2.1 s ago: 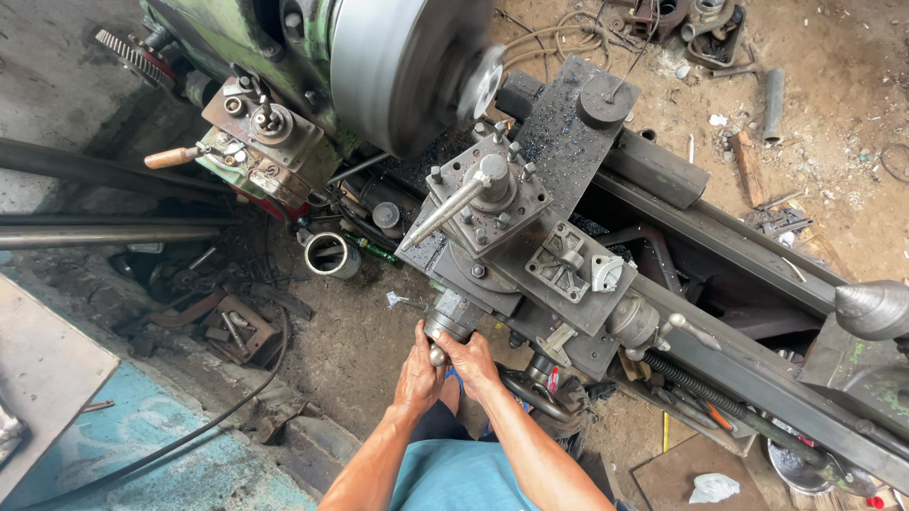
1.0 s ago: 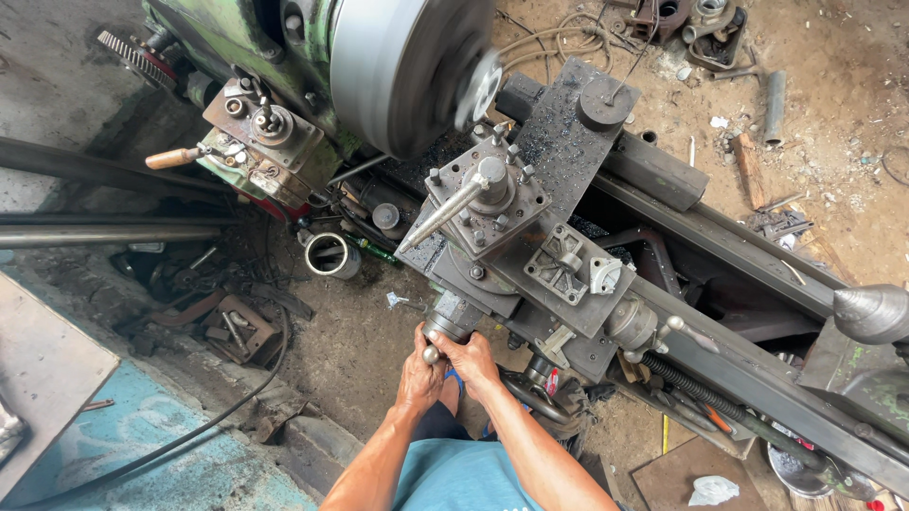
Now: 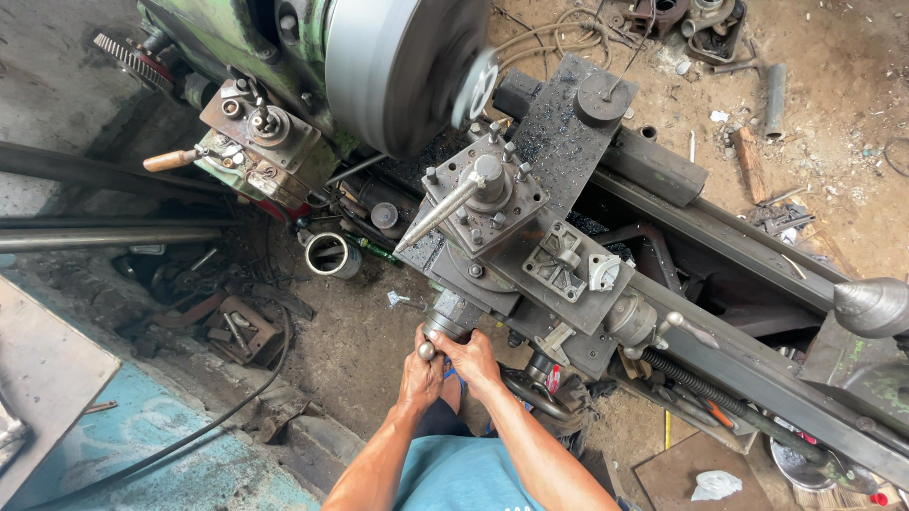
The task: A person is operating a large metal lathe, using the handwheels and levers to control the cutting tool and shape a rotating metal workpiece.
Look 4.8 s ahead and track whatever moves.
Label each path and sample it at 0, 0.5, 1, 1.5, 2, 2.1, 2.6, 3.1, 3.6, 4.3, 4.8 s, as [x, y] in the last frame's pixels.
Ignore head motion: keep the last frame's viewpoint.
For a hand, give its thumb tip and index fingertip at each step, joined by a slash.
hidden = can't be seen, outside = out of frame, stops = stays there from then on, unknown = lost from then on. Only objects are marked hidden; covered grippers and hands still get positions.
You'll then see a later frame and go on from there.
left hand: [439, 350]/[429, 323] [440, 344]/[441, 340] [437, 344]/[429, 324] [438, 341]/[431, 326] [437, 342]/[434, 331] [435, 344]/[433, 335] [436, 344]/[441, 352] [435, 343]/[443, 354] [432, 340]/[444, 356] [426, 342]/[443, 362] [426, 344]/[444, 369]
right hand: [417, 330]/[445, 343] [414, 328]/[447, 339] [420, 332]/[452, 339] [426, 336]/[459, 343] [425, 331]/[443, 346] [433, 332]/[446, 352] [426, 334]/[442, 361] [419, 333]/[439, 361] [435, 339]/[452, 363] [428, 342]/[448, 370] [433, 340]/[449, 371]

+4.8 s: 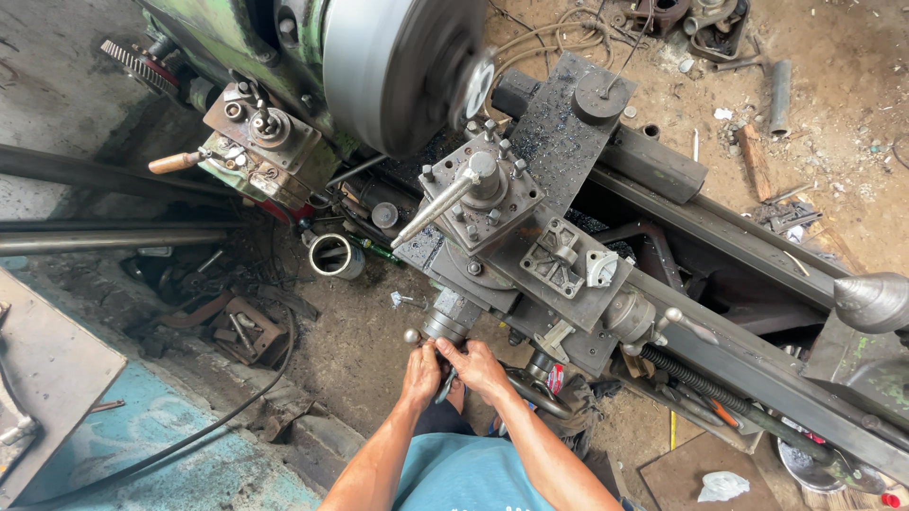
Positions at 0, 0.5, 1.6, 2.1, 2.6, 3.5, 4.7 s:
left hand: [427, 343]/[445, 367] [428, 342]/[446, 367] [433, 340]/[452, 370] [433, 337]/[454, 361] [444, 371]/[404, 342] [447, 377]/[419, 329] [455, 374]/[418, 328]

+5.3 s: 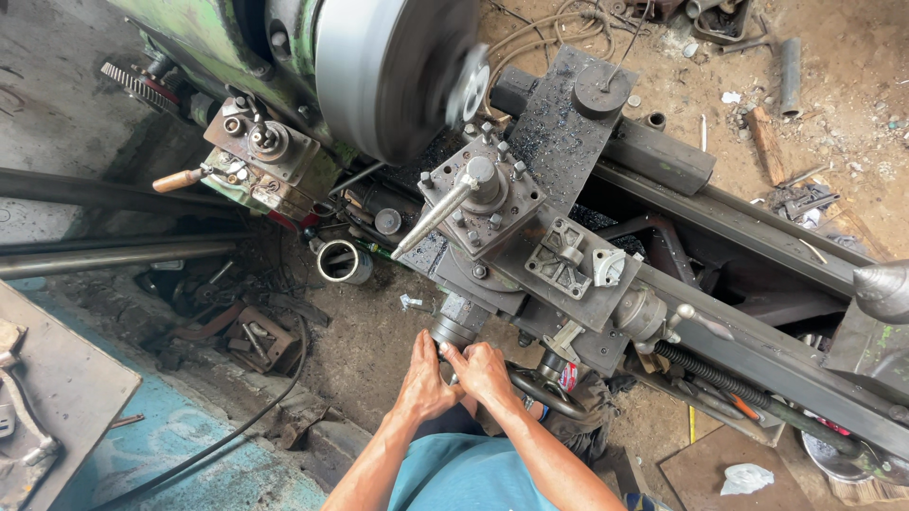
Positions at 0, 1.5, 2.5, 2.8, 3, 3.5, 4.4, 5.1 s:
left hand: [463, 381]/[426, 335] [455, 389]/[432, 334] [449, 390]/[433, 341] [447, 390]/[439, 346] [444, 392]/[442, 352] [438, 391]/[443, 362] [435, 388]/[443, 355] [432, 384]/[442, 351]
right hand: [443, 345]/[469, 376] [434, 341]/[453, 349] [430, 337]/[442, 343] [434, 338]/[443, 340] stops

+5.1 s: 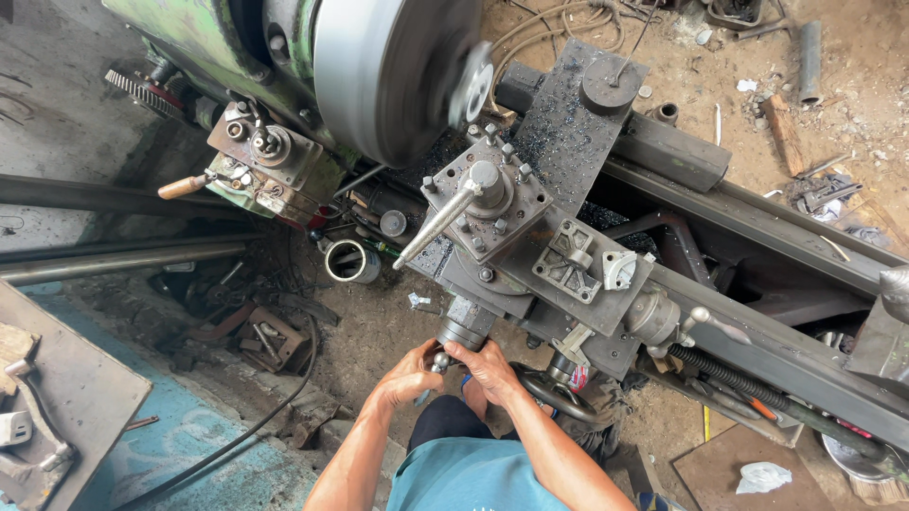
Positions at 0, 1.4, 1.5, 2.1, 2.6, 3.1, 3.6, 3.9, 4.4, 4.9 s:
left hand: [441, 387]/[451, 353] [442, 387]/[454, 354] [441, 386]/[454, 353] [438, 385]/[453, 351] [446, 354]/[440, 328] [436, 362]/[444, 329] [432, 362]/[446, 330] [433, 365]/[447, 334] stops

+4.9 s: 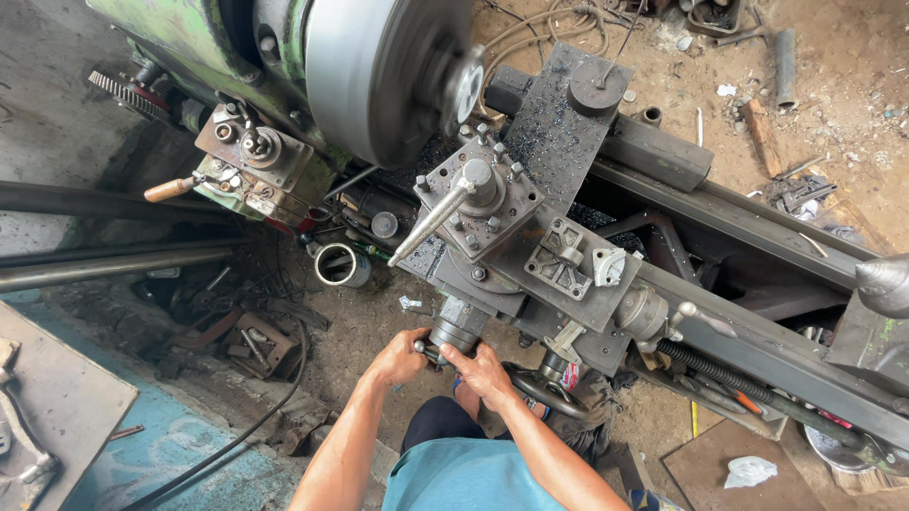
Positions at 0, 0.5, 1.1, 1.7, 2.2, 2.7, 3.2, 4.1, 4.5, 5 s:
left hand: [427, 367]/[446, 338] [424, 365]/[444, 341] [425, 360]/[440, 339] [424, 359]/[439, 336] [422, 359]/[438, 338] [424, 358]/[439, 338] [427, 356]/[439, 340] [447, 371]/[428, 336] stops

